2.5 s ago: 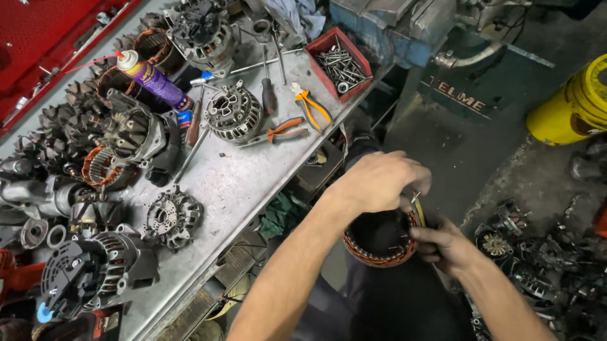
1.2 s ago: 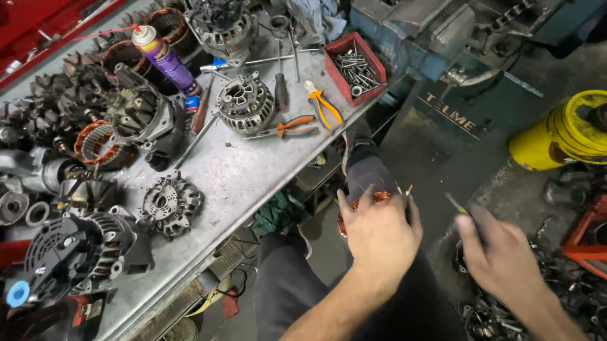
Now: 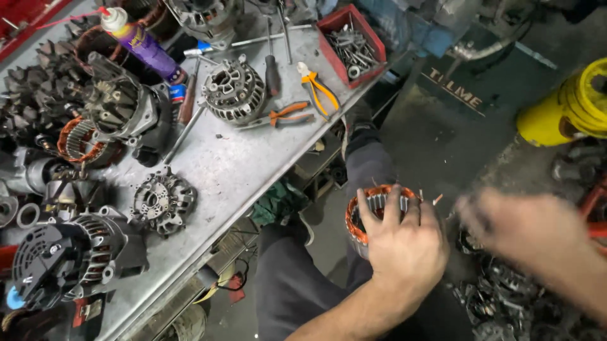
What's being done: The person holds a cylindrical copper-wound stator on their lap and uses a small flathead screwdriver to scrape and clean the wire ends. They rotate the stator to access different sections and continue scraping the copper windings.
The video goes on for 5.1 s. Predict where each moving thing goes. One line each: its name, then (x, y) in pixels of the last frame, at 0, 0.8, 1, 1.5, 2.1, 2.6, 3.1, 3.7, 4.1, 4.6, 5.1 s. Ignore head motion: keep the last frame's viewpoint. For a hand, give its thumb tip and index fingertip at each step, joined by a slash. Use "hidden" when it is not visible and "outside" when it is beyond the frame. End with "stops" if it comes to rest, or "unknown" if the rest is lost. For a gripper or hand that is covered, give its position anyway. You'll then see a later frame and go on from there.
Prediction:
copper-wound stator ring: (381, 218) (388, 220) (390, 220) (394, 225) (396, 224) (397, 226) (393, 224) (384, 214) (392, 210) (390, 219) (377, 212)
small yellow-handled scraping tool: (477, 214) (477, 198) (479, 219) (487, 210) (485, 227) (496, 212) (492, 205) (466, 209) (441, 205) (434, 204) (443, 188)
left hand: (435, 222)/(421, 204) (441, 222)/(427, 205) (445, 231)/(431, 204) (452, 242)/(437, 214) (453, 239)/(439, 212) (456, 245)/(440, 219) (447, 241)/(436, 216) (436, 219)/(422, 214) (416, 206)/(412, 199) (403, 209)/(400, 201) (383, 197)/(378, 187)
right hand: (468, 195)/(498, 200) (465, 209)/(495, 214) (468, 227)/(488, 219) (477, 219)/(507, 226) (478, 236)/(503, 235) (498, 239)/(484, 220) (490, 229)/(493, 214) (454, 219)/(468, 209) (438, 191)/(466, 200) (419, 200)/(445, 202) (437, 192)/(448, 179)

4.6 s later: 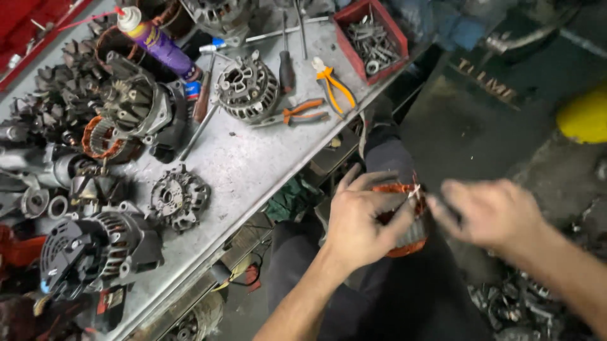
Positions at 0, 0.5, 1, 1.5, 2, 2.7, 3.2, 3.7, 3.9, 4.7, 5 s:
copper-wound stator ring: (396, 220) (384, 212) (371, 214) (396, 250) (391, 263) (395, 270) (392, 249) (397, 256) (411, 263) (401, 264) (397, 261)
small yellow-handled scraping tool: (446, 206) (458, 187) (420, 218) (433, 272) (456, 213) (425, 193) (502, 211) (513, 227) (502, 210) (431, 222) (426, 206)
left hand: (410, 211)/(409, 202) (391, 197)/(386, 186) (361, 180)/(365, 144) (372, 209)/(375, 205) (388, 223)/(388, 209) (397, 234)/(397, 224) (430, 240)/(420, 231) (446, 250)/(432, 244) (439, 249)/(432, 239) (396, 236)/(397, 228) (392, 231)/(386, 227)
right hand: (430, 200)/(458, 204) (451, 192)/(464, 179) (397, 225)/(412, 184) (406, 272)/(442, 239) (440, 214)/(443, 194) (404, 207)/(408, 201) (485, 228)/(517, 233) (493, 222)/(531, 237) (492, 228)/(536, 235) (426, 212)/(450, 199) (418, 220)/(433, 203)

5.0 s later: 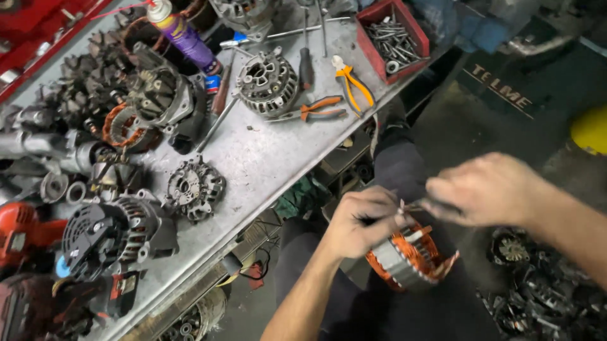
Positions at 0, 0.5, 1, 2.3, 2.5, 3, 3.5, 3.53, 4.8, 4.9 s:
copper-wound stator ring: (408, 254) (389, 251) (407, 248) (392, 250) (392, 251) (385, 254) (397, 237) (400, 240) (401, 264) (401, 262)
small yellow-handled scraping tool: (436, 203) (455, 170) (480, 234) (470, 245) (458, 233) (439, 222) (452, 221) (454, 222) (474, 259) (475, 251)
left hand: (404, 225)/(397, 222) (367, 234)/(371, 228) (387, 195)/(400, 197) (373, 217)/(369, 197) (377, 240)/(372, 208) (362, 243)/(372, 200) (361, 212)/(376, 185) (362, 212)/(379, 185) (408, 281)/(371, 208) (407, 263)/(378, 208)
right hand: (428, 216)/(444, 200) (445, 184)/(460, 172) (469, 237)/(465, 249) (442, 252)/(453, 263) (428, 241)/(443, 244) (419, 245)/(417, 209) (424, 256)/(444, 197) (423, 258)/(443, 198) (434, 279)/(439, 240) (443, 282)/(444, 238)

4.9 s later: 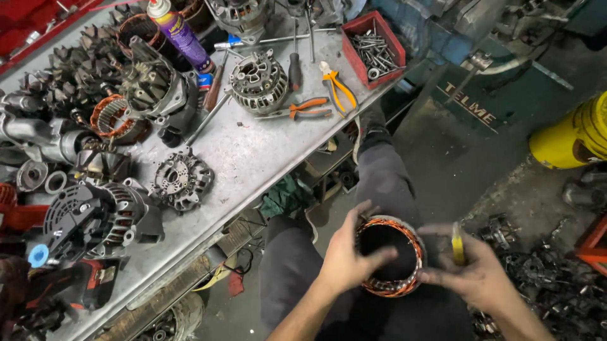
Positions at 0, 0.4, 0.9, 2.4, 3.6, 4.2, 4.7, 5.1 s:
copper-wound stator ring: (389, 255) (386, 184) (372, 179) (387, 187) stops
small yellow-handled scraping tool: (457, 244) (429, 155) (431, 170) (438, 201) (431, 209) stops
left hand: (394, 254)/(368, 202) (380, 158)/(369, 138) (403, 180)/(386, 170) (395, 194)/(393, 173) (372, 182)/(361, 163) (371, 192)/(365, 175) (371, 203)/(363, 188) (390, 201)/(364, 177)
right hand: (427, 275)/(428, 233) (410, 157)/(415, 159) (409, 177)/(407, 174) (406, 216)/(424, 182) (405, 218)/(422, 184) stops

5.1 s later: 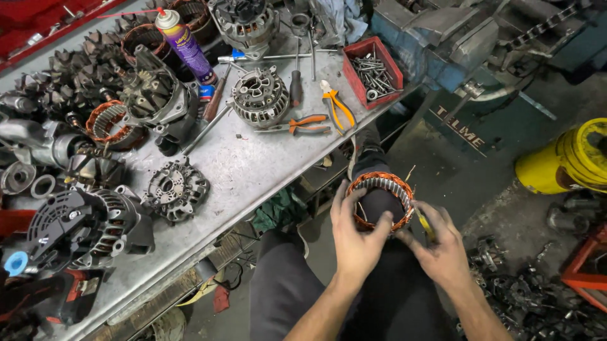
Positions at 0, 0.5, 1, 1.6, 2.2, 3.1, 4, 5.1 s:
small yellow-handled scraping tool: (424, 223) (436, 218) (426, 220) (442, 193) (433, 221) (449, 206) (438, 226) (440, 225)
left hand: (388, 216)/(363, 192) (413, 210)/(400, 199) (411, 216)/(407, 203) (411, 215)/(406, 204) (417, 214)/(412, 204) (419, 217)/(413, 206) (421, 218)/(416, 209) (420, 219)/(418, 209)
right hand: (400, 234)/(416, 201) (425, 230)/(425, 206) (430, 219)/(443, 219) (438, 208)/(465, 213) (442, 206)/(470, 215) (445, 212)/(471, 213) (442, 231)/(464, 227) (440, 214)/(474, 220)

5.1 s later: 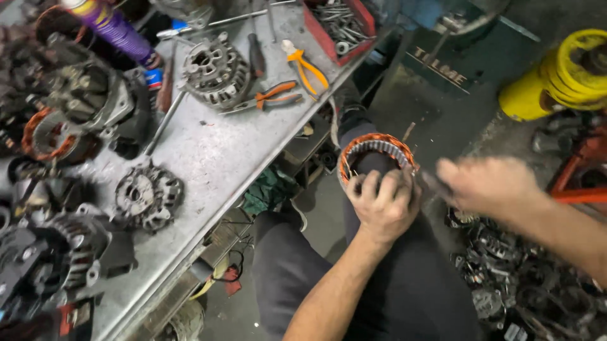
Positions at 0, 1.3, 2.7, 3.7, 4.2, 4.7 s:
copper-wound stator ring: (377, 167) (380, 169) (377, 166) (376, 172) (375, 169) (364, 161)
small yellow-handled scraping tool: (433, 182) (448, 178) (448, 162) (439, 187) (440, 185) (516, 178)
left hand: (411, 180)/(408, 170) (415, 182)/(409, 171) (418, 181)/(410, 169) (415, 185)/(407, 170) (415, 185)/(406, 170) (392, 173)/(374, 172)
right hand: (433, 171)/(468, 171) (443, 170)/(473, 169) (444, 176)/(476, 174) (436, 174)/(467, 175) (438, 176)/(463, 172) (497, 180)/(510, 177)

